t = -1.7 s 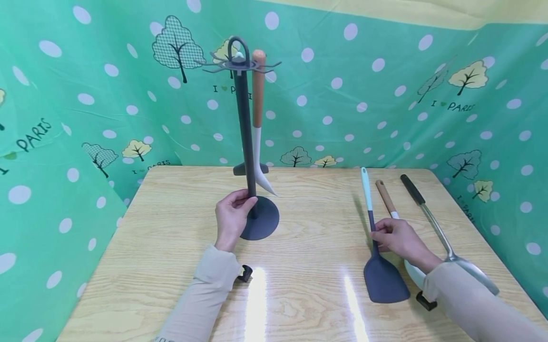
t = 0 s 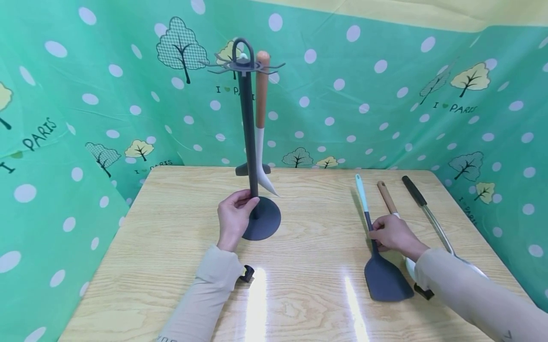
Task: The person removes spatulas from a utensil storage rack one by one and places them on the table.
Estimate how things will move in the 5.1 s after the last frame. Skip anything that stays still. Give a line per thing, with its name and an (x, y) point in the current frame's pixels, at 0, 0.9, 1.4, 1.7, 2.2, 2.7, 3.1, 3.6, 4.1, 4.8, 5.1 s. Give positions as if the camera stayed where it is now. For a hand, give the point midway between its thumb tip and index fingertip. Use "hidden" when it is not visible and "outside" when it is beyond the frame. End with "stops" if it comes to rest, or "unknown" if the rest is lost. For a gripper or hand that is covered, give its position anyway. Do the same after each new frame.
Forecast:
right hand: (370, 238) (371, 238) (369, 240) (367, 239) (367, 240) (368, 238) (368, 229) (362, 215) (354, 209) (335, 201) (325, 198)

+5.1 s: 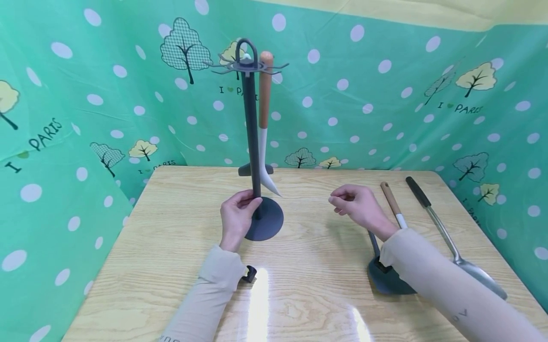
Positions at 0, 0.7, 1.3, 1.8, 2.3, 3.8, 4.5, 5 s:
white spatula with wooden handle: (263, 136) (263, 136) (263, 136) (263, 136) (263, 136) (270, 140) (273, 143) (275, 146)
right hand: (329, 199) (305, 192) (294, 186) (282, 175) (270, 164) (263, 155) (266, 159) (268, 161)

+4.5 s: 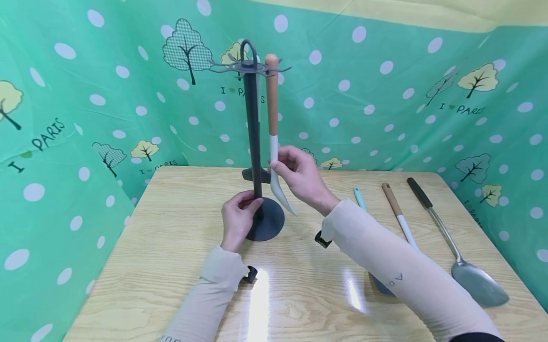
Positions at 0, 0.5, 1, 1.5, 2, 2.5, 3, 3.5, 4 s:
white spatula with wooden handle: (274, 143) (277, 146) (277, 147) (279, 147) (281, 145) (283, 144) (288, 144) (294, 148) (300, 153)
right hand: (267, 159) (270, 162) (270, 162) (273, 162) (274, 159) (277, 158) (281, 158) (286, 161) (292, 164)

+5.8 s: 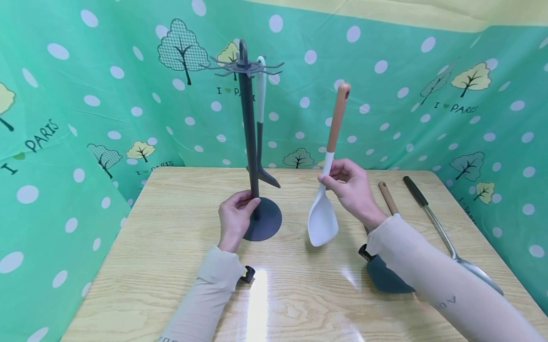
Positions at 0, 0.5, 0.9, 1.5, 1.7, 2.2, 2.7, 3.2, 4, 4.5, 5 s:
white spatula with wooden handle: (327, 168) (333, 173) (338, 177) (345, 187) (347, 190) (349, 200) (349, 208) (347, 212) (343, 215) (341, 217) (338, 219)
right hand: (321, 174) (327, 178) (332, 182) (340, 191) (341, 194) (343, 203) (344, 210) (343, 216) (340, 219) (338, 218) (336, 218)

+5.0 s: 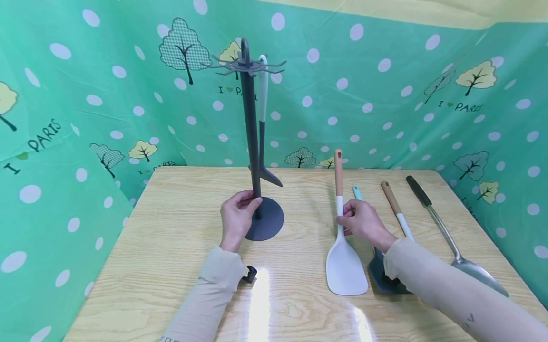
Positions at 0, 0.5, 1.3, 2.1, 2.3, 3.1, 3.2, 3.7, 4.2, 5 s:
white spatula with wooden handle: (340, 219) (339, 220) (339, 225) (339, 228) (339, 229) stops
right hand: (338, 218) (337, 219) (335, 224) (335, 227) (335, 228) (336, 230) (336, 230) (335, 231) (334, 223) (327, 211)

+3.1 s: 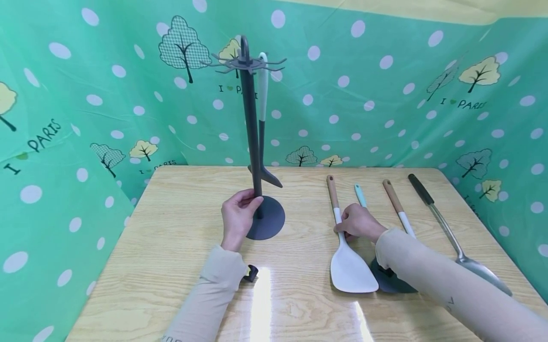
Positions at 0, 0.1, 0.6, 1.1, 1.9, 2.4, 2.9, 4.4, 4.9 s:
right hand: (337, 229) (337, 229) (337, 230) (336, 222) (328, 210) (319, 196) (304, 183) (256, 144) (254, 145)

